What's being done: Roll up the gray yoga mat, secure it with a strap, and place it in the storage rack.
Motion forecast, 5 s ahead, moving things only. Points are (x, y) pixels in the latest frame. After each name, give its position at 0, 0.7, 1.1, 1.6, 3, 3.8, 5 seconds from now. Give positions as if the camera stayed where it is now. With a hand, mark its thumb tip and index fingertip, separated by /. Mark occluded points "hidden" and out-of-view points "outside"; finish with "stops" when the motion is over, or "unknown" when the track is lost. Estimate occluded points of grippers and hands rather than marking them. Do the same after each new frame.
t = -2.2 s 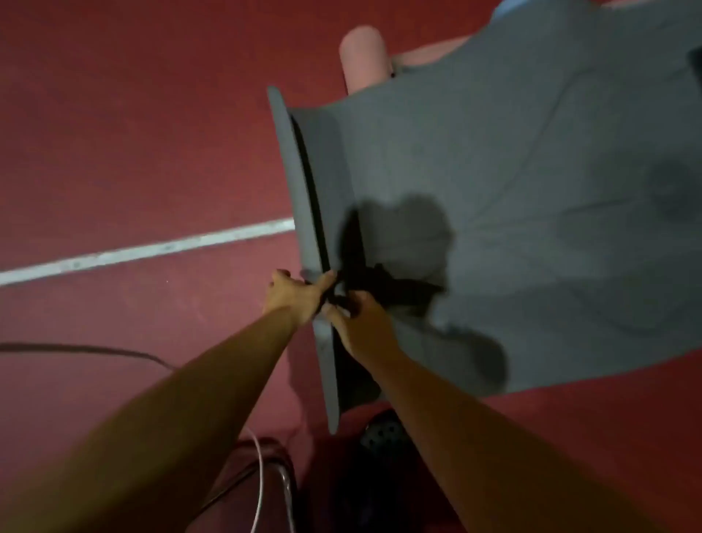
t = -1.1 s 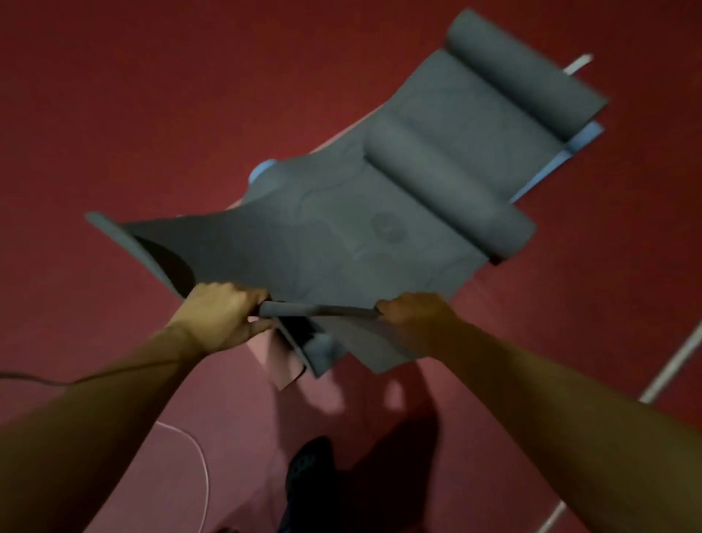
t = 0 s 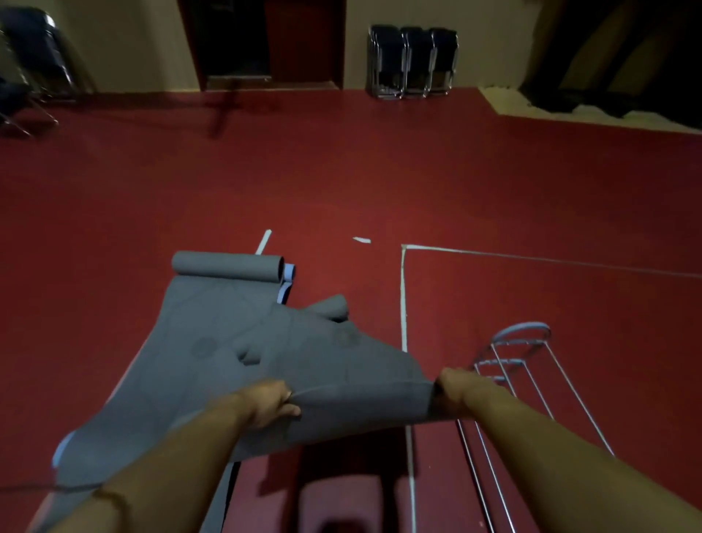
gray yoga mat: (329, 374) (329, 485) outside outside outside outside outside
left hand: (299, 411)/(283, 415) (301, 494)/(278, 507) (307, 503)/(282, 524) outside outside outside outside
right hand: (438, 403)/(443, 393) (353, 477)/(366, 491) (360, 500)/(379, 517) outside outside outside outside

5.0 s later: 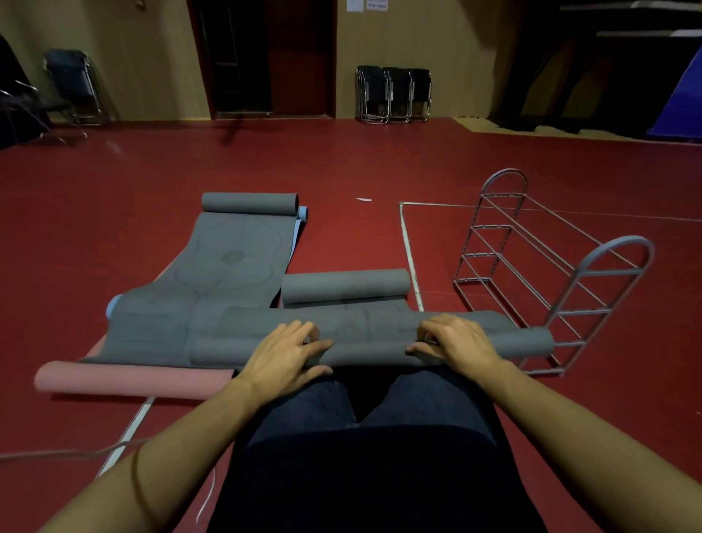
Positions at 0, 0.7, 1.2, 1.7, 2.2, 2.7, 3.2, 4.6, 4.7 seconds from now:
gray yoga mat: (367, 335) (368, 328) (368, 322) (367, 316) (367, 311) (366, 306) (367, 277) (374, 366) (375, 366)
left hand: (332, 367)/(327, 340) (324, 354)/(321, 328) (323, 332)/(319, 313) (323, 342)/(314, 308) (340, 325)/(319, 309) (330, 316)/(318, 301) (327, 267)/(313, 252) (332, 373)/(313, 392) (334, 374)/(326, 378)
right hand: (409, 348)/(425, 339) (412, 334)/(430, 336) (412, 334)/(429, 328) (404, 336)/(419, 298) (398, 325)/(416, 309) (401, 315)/(418, 300) (412, 267)/(426, 257) (419, 370)/(449, 374) (422, 370)/(449, 376)

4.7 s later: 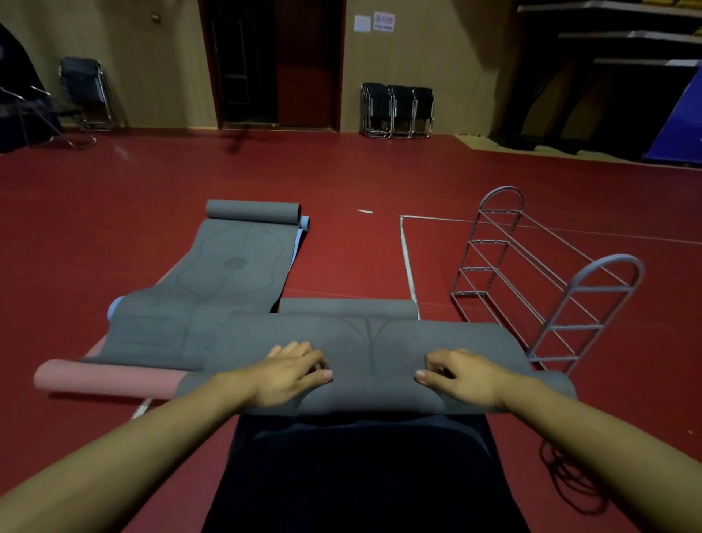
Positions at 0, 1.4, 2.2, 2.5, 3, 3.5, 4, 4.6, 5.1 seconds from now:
gray yoga mat: (371, 368) (367, 347) (371, 335) (370, 333) (369, 327) (370, 318) (369, 311) (377, 269) (380, 225)
left hand: (332, 374)/(324, 379) (343, 360)/(340, 341) (346, 341)/(347, 327) (343, 333)/(341, 321) (359, 337)/(340, 320) (357, 320)/(339, 304) (354, 321)/(340, 296) (359, 256)/(342, 232) (358, 182)/(342, 152)
right hand: (416, 374)/(441, 380) (385, 358)/(414, 358) (393, 333)/(409, 340) (392, 329)/(406, 329) (391, 323)/(406, 326) (392, 316)/(405, 318) (381, 324)/(405, 305) (399, 261)/(422, 237) (410, 182)/(438, 156)

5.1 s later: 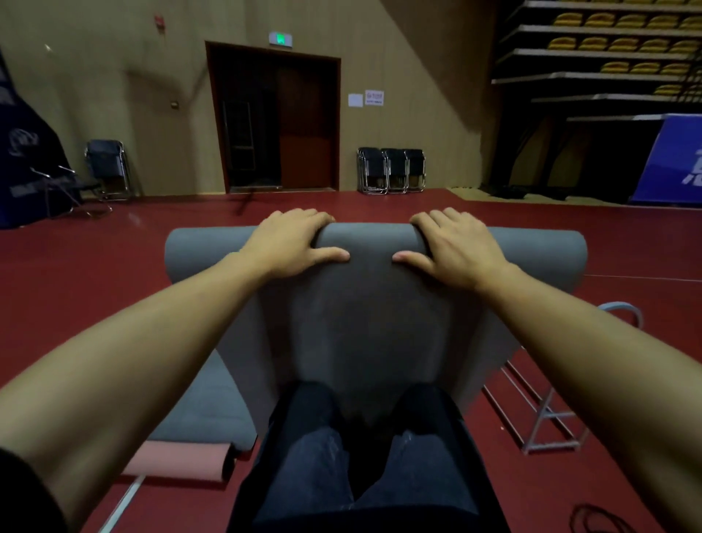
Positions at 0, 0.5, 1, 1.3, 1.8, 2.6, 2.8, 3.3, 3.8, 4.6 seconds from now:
gray yoga mat: (371, 291) (369, 414) (364, 448) (364, 451) (366, 436) (366, 418) (364, 419) (364, 409) (364, 404) (365, 391)
left hand: (347, 254)/(333, 226) (335, 418)/(322, 402) (338, 469)/(331, 446) (341, 467)/(331, 446) (352, 446)/(338, 436) (357, 422)/(344, 400) (356, 423)/(339, 403) (356, 424)/(344, 392) (358, 410)/(345, 387) (359, 386)/(339, 377)
right hand: (395, 252)/(420, 226) (401, 422)/(412, 384) (388, 465)/(418, 459) (386, 463)/(404, 444) (377, 445)/(402, 440) (372, 427)/(398, 414) (370, 427)/(392, 403) (370, 414)/(397, 401) (369, 389)/(392, 388) (374, 384)/(392, 380)

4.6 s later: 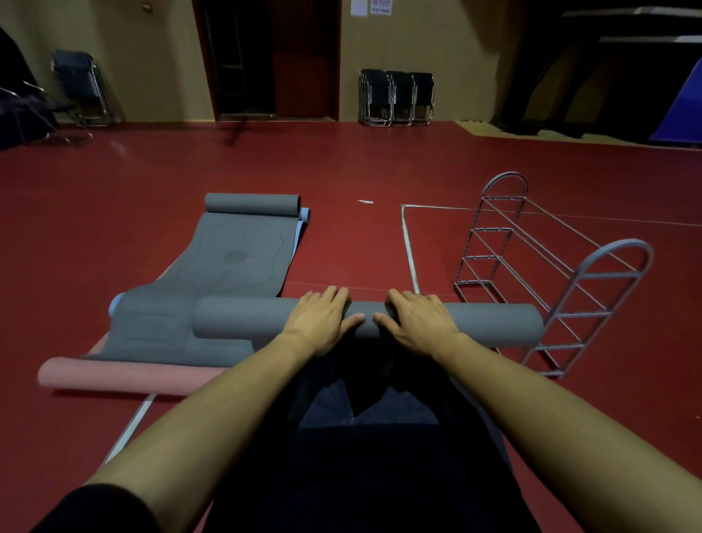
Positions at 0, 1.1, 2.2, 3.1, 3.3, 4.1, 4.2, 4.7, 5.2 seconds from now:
gray yoga mat: (367, 320) (367, 307) (374, 267) (379, 269) (376, 318) (379, 373) (379, 372) (374, 367) (375, 358)
left hand: (362, 315)/(341, 307) (358, 326)/(345, 289) (360, 273)/(343, 242) (353, 260)/(332, 244) (345, 316)/(330, 304) (359, 376)/(340, 358) (359, 363)/(343, 353) (359, 357)/(345, 341) (359, 362)/(351, 328)
right hand: (376, 314)/(395, 311) (382, 311)/(396, 289) (389, 274)/(409, 243) (405, 255)/(422, 242) (403, 310)/(425, 304) (396, 375)/(405, 362) (398, 365)/(406, 355) (386, 365)/(409, 368) (386, 344)/(393, 340)

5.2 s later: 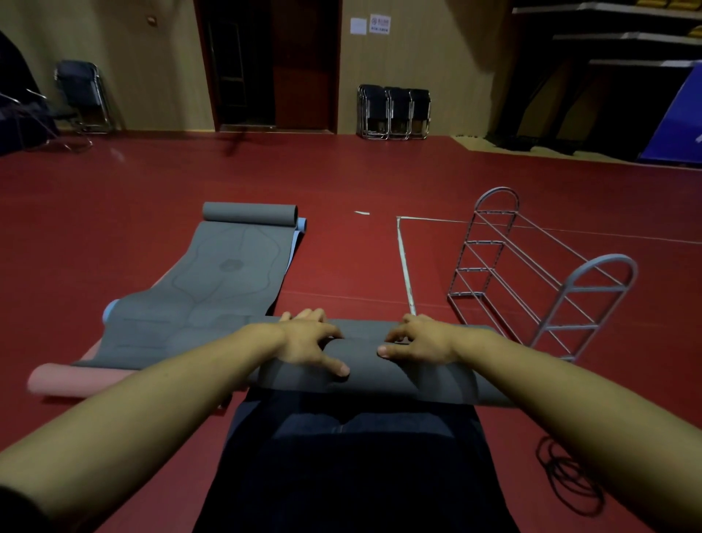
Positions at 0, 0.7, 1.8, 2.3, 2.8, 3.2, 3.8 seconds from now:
gray yoga mat: (366, 365) (363, 348) (362, 335) (362, 325) (360, 316) (360, 310) (363, 307)
left hand: (350, 368)/(344, 336) (352, 358)/(338, 322) (347, 336)/(330, 313) (348, 332)/(332, 302) (352, 330)/(337, 291) (351, 326)/(337, 289) (345, 328)/(339, 285)
right hand: (377, 352)/(385, 348) (376, 342)/(389, 326) (374, 329)/(389, 303) (370, 319)/(391, 310) (367, 313)/(390, 298) (367, 305)/(391, 288) (376, 331)/(389, 280)

